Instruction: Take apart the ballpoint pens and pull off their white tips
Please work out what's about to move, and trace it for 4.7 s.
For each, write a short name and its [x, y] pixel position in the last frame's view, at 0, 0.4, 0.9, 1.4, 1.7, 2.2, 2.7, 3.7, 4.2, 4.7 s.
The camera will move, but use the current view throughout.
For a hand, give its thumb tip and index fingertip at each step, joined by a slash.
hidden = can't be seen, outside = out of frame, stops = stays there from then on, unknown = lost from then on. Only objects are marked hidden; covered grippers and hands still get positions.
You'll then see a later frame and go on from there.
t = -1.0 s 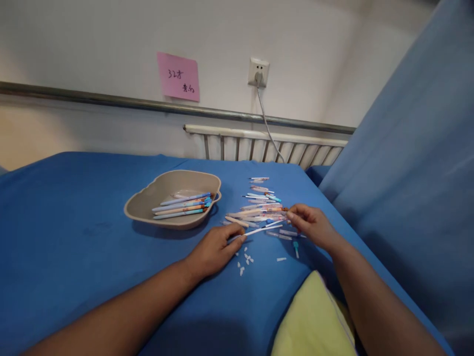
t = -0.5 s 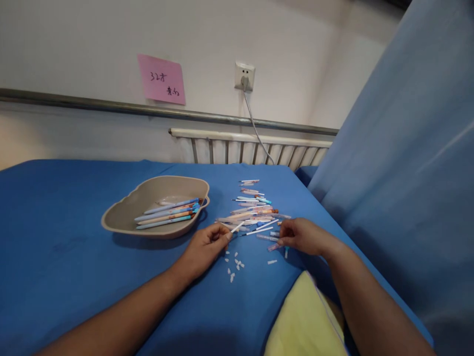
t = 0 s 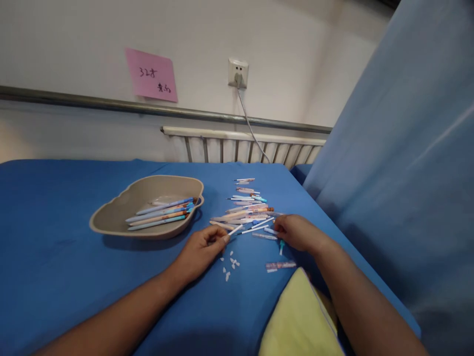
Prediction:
light blue pen barrel: [271, 231] [256, 234] [254, 241] [241, 250] [236, 251] [238, 253] [240, 255] [243, 243] [240, 243] [246, 247]
white pen refill: [234, 231] [237, 239] [238, 244] hidden hidden hidden hidden hidden hidden hidden
light blue pen grip section: hidden hidden hidden hidden hidden hidden hidden [228, 246] [218, 246] [232, 252]
left hand: [231, 238]/[228, 246] [230, 245]/[232, 253] [233, 249]/[232, 257] [236, 259]/[243, 249] [238, 258]/[244, 252] [238, 261]/[241, 247] [233, 246]/[233, 258] [235, 244]/[231, 249] [235, 249]/[237, 245] [240, 252]/[241, 253]
right hand: [280, 234]/[278, 235] [267, 238]/[264, 239] [264, 243]/[259, 243] [253, 248]/[249, 251] [249, 246]/[249, 250] [242, 257]/[244, 256] [242, 260]/[240, 261] [248, 247]/[243, 246] [248, 246]/[244, 246] [247, 246]/[248, 241]

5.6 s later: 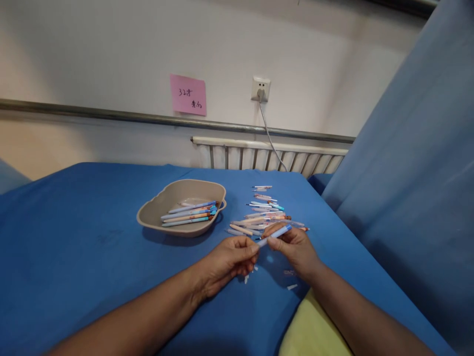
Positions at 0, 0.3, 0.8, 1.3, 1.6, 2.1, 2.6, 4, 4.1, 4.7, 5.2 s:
light blue pen barrel: [273, 236] [265, 244] [268, 240] [269, 239] [268, 234] [255, 227] [260, 237] [261, 240] [262, 240] [263, 240] [263, 245]
teal pen topper: hidden hidden hidden hidden hidden [299, 251] [297, 240] [292, 223] [292, 222] [290, 223] [287, 230]
light blue pen grip section: [258, 246] [248, 261] [255, 255] [256, 256] hidden hidden hidden hidden hidden hidden hidden
left hand: [260, 246]/[258, 255] [259, 244]/[261, 257] [265, 241]/[267, 253] [267, 244]/[267, 254] [266, 247]/[263, 253] [261, 245]/[253, 242] [261, 247]/[253, 246] [262, 250]/[254, 249] [262, 251]/[254, 250] [260, 251]/[263, 244] [263, 253]/[272, 247]
right hand: [268, 240]/[268, 238] [267, 240]/[267, 240] [268, 237]/[268, 238] [267, 237]/[270, 238] [280, 238]/[281, 235] [303, 251]/[310, 252] [292, 231]/[291, 233] [289, 226]/[290, 220] [290, 225]/[290, 220] [288, 227]/[289, 222] [284, 235]/[286, 230]

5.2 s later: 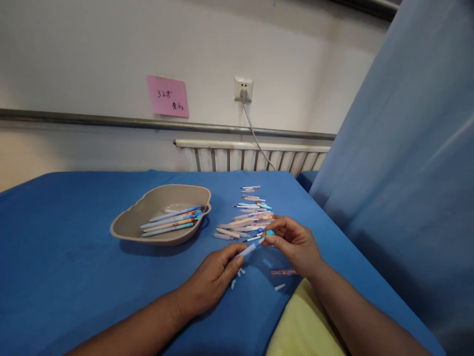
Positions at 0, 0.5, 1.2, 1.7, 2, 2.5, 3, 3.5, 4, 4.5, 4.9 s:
light blue pen barrel: [247, 250] [247, 253] [244, 250] [246, 267] [245, 267] [242, 257] [251, 255] [234, 243] [248, 256] stops
teal pen topper: [270, 233] [269, 236] [272, 234] [267, 249] [267, 250] [257, 252] hidden hidden hidden [289, 258] [289, 258]
short white plastic tube: [279, 287] [279, 287] [279, 287] [279, 287] [279, 287] [279, 287] [279, 287] [273, 269] [265, 247] [260, 253] [259, 253]
left hand: [247, 259]/[257, 251] [247, 261]/[252, 261] [243, 260]/[248, 261] [240, 273]/[248, 270] [239, 271]/[247, 270] [250, 263]/[244, 274] [253, 261]/[250, 265] [245, 251]/[245, 252] [247, 261]/[252, 269] [249, 264]/[254, 270] [249, 264]/[256, 267]
right hand: [266, 239]/[269, 233] [268, 241]/[269, 235] [270, 238]/[272, 233] [266, 254]/[268, 246] [265, 254]/[267, 246] [254, 254]/[259, 251] [276, 257]/[273, 254] [284, 292]/[275, 291] [267, 246]/[269, 240] [263, 254]/[262, 255] [265, 256]/[262, 257]

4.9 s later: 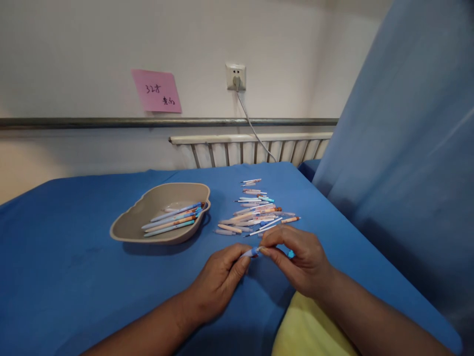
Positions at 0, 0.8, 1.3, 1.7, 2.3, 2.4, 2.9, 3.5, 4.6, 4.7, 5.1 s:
light blue pen barrel: [250, 253] [249, 253] [228, 233] [228, 254] [238, 260] [239, 260] [240, 261] stops
short white plastic tube: [259, 249] [264, 240] [262, 242] [252, 249] [250, 255] [250, 256] [250, 258] stops
left hand: [251, 260]/[258, 263] [250, 259]/[255, 264] [232, 238]/[236, 245] [231, 257]/[237, 260] [237, 267]/[245, 271] stops
right hand: [266, 252]/[263, 253] [270, 236]/[272, 238] [264, 244]/[266, 241] [258, 248]/[256, 250] [260, 257]/[255, 261] [260, 258]/[254, 262] [259, 261]/[254, 265] [259, 266]/[252, 267] [255, 258]/[258, 262] stops

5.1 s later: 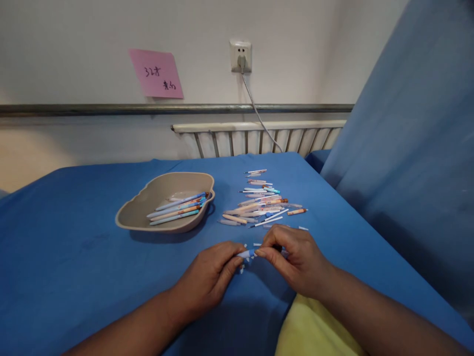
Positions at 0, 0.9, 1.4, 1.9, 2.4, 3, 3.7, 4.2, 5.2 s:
light blue pen barrel: [246, 254] [236, 242] [236, 251] [238, 248] [239, 251] [240, 252] [240, 253] [240, 251] [238, 244]
left hand: [242, 261]/[250, 261] [236, 250]/[241, 249] [232, 258]/[240, 257] [235, 256]/[243, 253] [237, 258]/[245, 256] [238, 261]/[246, 256] [239, 261]/[246, 257] [240, 258]/[246, 257] [238, 252]/[243, 248]
right hand: [261, 251]/[266, 256] [255, 258]/[254, 261] [252, 253]/[249, 254] [256, 250]/[249, 250] [257, 249]/[245, 247] [259, 253]/[244, 251] [259, 253]/[248, 253] [258, 250]/[250, 251] [296, 245]/[303, 244]

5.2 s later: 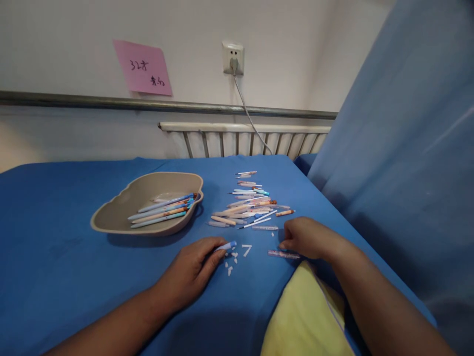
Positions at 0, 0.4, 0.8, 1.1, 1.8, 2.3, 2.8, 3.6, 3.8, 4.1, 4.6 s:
light blue pen barrel: [227, 246] [227, 249] [229, 254] [230, 255] [234, 261] [231, 258] [230, 252] [191, 229] [159, 199] [168, 204] [173, 204]
teal pen topper: hidden [261, 237] [248, 250] [247, 254] [246, 259] [247, 254] [243, 245] [204, 212] [176, 187] [180, 201] [183, 199]
left hand: [226, 254]/[232, 251] [226, 256]/[232, 254] [226, 263]/[235, 258] [227, 264]/[235, 258] [229, 270]/[239, 264] [229, 266]/[237, 260] [227, 258]/[235, 262] [197, 233]/[197, 232] [166, 205]/[172, 204] [165, 207]/[168, 209] [169, 208]/[171, 210]
right hand: [284, 246]/[290, 246] [267, 242]/[266, 243] [250, 256]/[248, 254] [247, 261]/[244, 257] [246, 268]/[243, 263] [245, 265]/[244, 253] [247, 255]/[246, 242] [248, 245]/[249, 247] [248, 247]/[248, 249] [255, 234]/[255, 238] [257, 227]/[258, 232]

